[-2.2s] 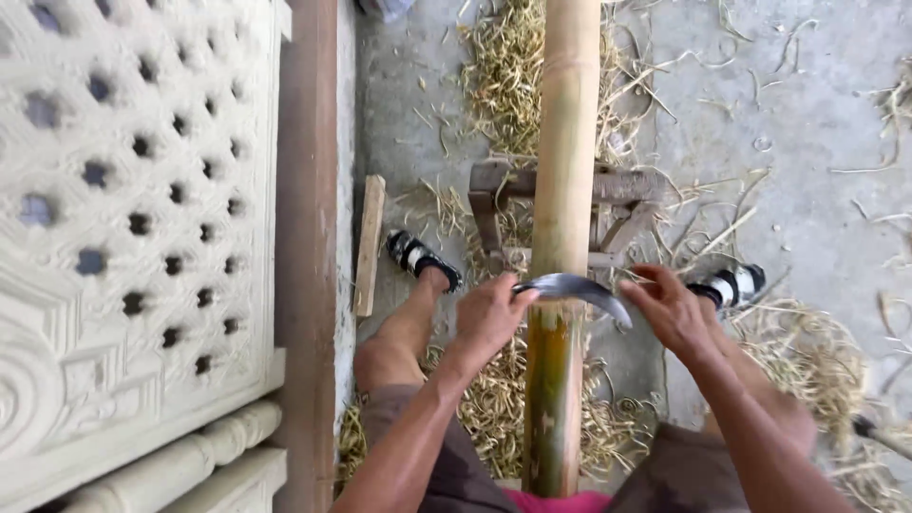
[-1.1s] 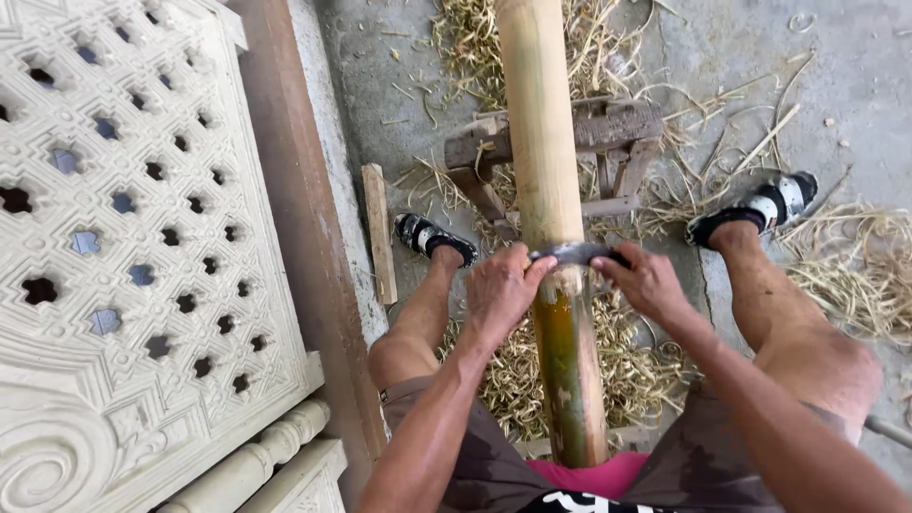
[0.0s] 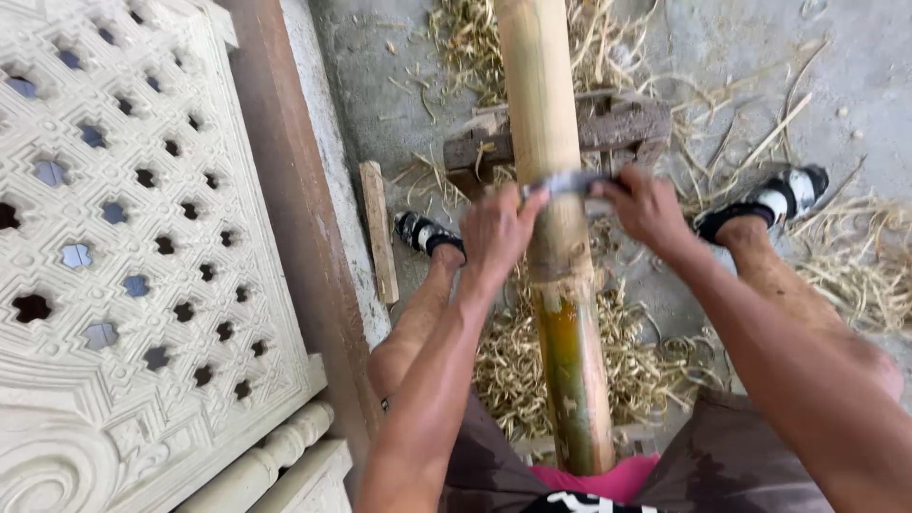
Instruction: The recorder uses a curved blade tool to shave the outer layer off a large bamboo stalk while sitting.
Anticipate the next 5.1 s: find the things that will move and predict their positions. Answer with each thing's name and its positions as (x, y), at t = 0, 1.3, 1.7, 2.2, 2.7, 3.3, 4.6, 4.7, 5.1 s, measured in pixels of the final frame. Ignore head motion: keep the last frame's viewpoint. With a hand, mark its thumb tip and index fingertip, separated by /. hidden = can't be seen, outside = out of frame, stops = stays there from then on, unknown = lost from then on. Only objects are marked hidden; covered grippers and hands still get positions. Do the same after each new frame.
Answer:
curved sickle blade: (564, 182) (568, 287) (551, 160) (550, 197) (545, 166) (565, 263) (540, 239) (540, 198) (528, 129)
left hand: (542, 200)/(520, 218) (544, 279)/(525, 296) (528, 178)/(507, 196) (528, 219)/(505, 235) (521, 180)/(500, 200) (539, 263)/(515, 277) (514, 253)/(499, 262) (510, 211)/(495, 222) (503, 144)/(485, 162)
right hand: (601, 195)/(607, 202) (605, 276)/(611, 284) (585, 166)/(603, 174) (582, 208)/(610, 215) (579, 171)/(595, 175) (603, 259)/(615, 270) (581, 245)/(596, 240) (578, 200)/(597, 197) (562, 129)/(589, 135)

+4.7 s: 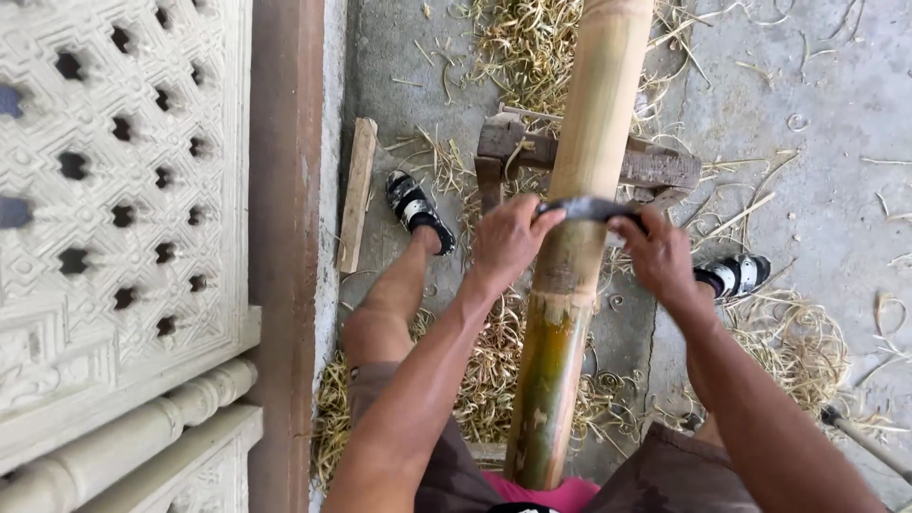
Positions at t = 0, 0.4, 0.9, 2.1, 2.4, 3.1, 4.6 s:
curved sickle blade: (584, 208) (598, 137) (582, 287) (582, 195) (592, 157) (584, 189) (574, 276)
left hand: (560, 212)/(536, 218) (577, 144)/(545, 156) (558, 284)/(530, 292) (560, 202)/(538, 206) (569, 163)/(542, 171) (560, 199)/(537, 205) (544, 277)/(524, 283)
right hand: (616, 221)/(628, 223) (628, 149)/(647, 163) (618, 297)/(627, 310) (625, 216)/(634, 234) (630, 168)/(646, 185) (630, 200)/(641, 221) (612, 284)/(635, 302)

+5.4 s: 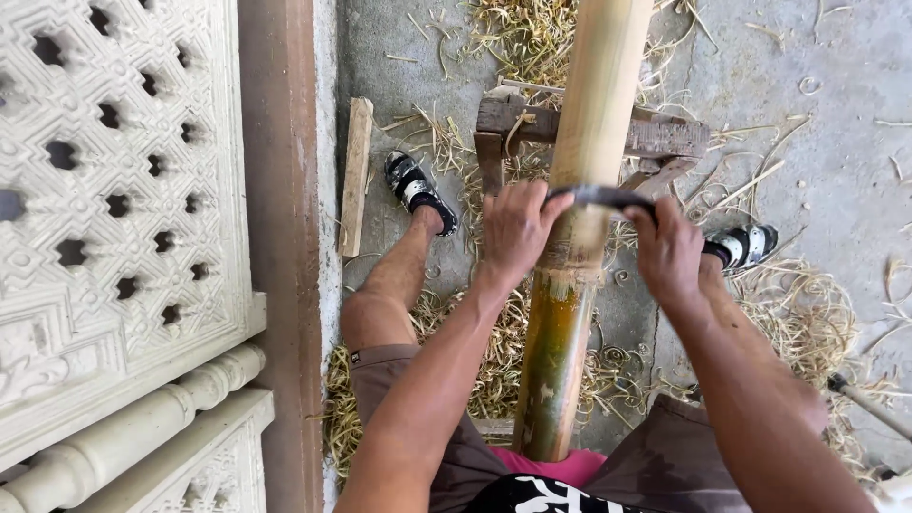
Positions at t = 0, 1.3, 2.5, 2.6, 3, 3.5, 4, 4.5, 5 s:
curved sickle blade: (593, 195) (604, 181) (594, 229) (581, 278) (592, 221) (587, 224) (588, 229) (583, 233) (579, 246)
left hand: (569, 200)/(544, 204) (577, 195)/(550, 210) (569, 249)/(544, 260) (558, 281)/(536, 293) (564, 234)/(537, 250) (561, 242)/(532, 258) (560, 238)/(532, 248) (552, 244)/(525, 257) (553, 261)/(529, 276)
right hand: (632, 207)/(645, 226) (635, 197)/(648, 210) (617, 251)/(632, 259) (613, 283)/(618, 290) (620, 240)/(634, 248) (619, 246)/(632, 258) (615, 243)/(638, 255) (612, 249)/(633, 264) (613, 259)/(633, 271)

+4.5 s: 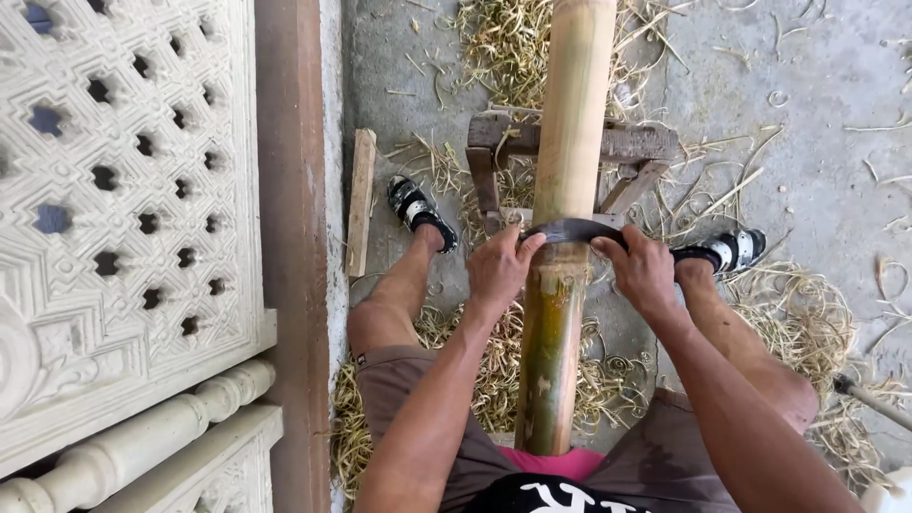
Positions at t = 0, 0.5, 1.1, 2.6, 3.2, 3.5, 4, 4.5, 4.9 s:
curved sickle blade: (570, 229) (567, 241) (571, 255) (556, 330) (578, 140) (573, 199) (564, 287) (578, 143) (569, 252)
left hand: (541, 240)/(518, 256) (543, 256)/(523, 274) (547, 269)/(523, 285) (533, 329)/(506, 336) (552, 149)/(525, 161) (546, 207)/(524, 220) (540, 287)/(518, 293) (553, 149)/(529, 159) (547, 260)/(523, 265)
right hand: (598, 243)/(621, 256) (600, 252)/(621, 263) (601, 267)/(622, 274) (590, 339)/(605, 349) (606, 153)/(630, 167) (606, 209)/(628, 219) (600, 297)/(607, 305) (613, 148)/(634, 163) (602, 264)/(627, 279)

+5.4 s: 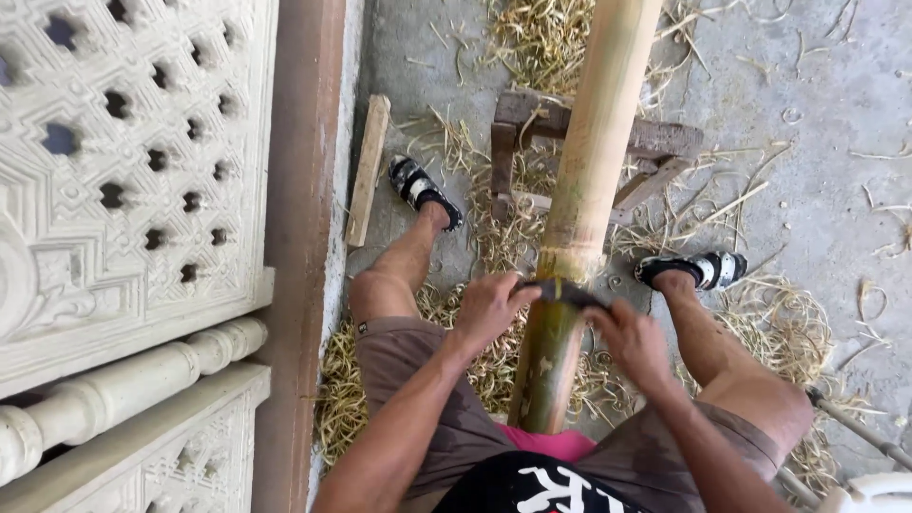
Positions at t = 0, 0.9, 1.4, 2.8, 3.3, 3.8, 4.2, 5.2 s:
curved sickle blade: (560, 291) (469, 240) (459, 239) (518, 300) (463, 208) (587, 205) (600, 147) (576, 307)
left hand: (537, 295)/(515, 299) (463, 293)/(472, 306) (459, 287)/(469, 309) (544, 338)/(507, 330) (441, 273)/(438, 263) (560, 209)/(538, 223) (578, 147)/(546, 161) (549, 303)/(522, 316)
right hand: (593, 312)/(604, 320) (644, 297)/(653, 295) (545, 282)/(555, 267) (542, 305)/(576, 292) (642, 317)/(633, 316) (620, 222)/(624, 222) (619, 169)/(633, 180) (594, 316)/(604, 324)

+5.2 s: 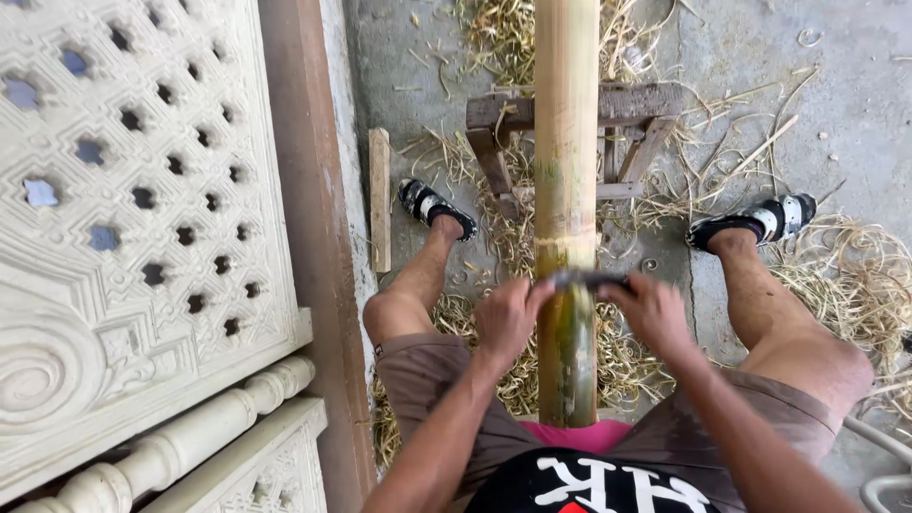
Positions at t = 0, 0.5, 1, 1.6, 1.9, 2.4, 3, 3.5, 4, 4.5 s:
curved sickle blade: (581, 279) (571, 145) (582, 170) (588, 269) (579, 301) (591, 107) (591, 211) (584, 344) (588, 88) (593, 190)
left hand: (548, 282)/(526, 298) (545, 158)/(522, 180) (566, 182)/(538, 193) (563, 281)/(538, 294) (566, 306)/(536, 313) (573, 118)/(543, 134) (575, 223)/(544, 234) (574, 334)/(541, 340) (570, 101)/(540, 117) (573, 200)/(544, 213)
right hand: (604, 284)/(620, 289) (598, 154)/(608, 158) (607, 178)/(629, 188) (606, 280)/(629, 289) (608, 316)/(623, 321) (611, 119)/(626, 124) (607, 222)/(631, 227) (608, 345)/(625, 352) (609, 102)/(619, 107) (608, 199)/(622, 203)

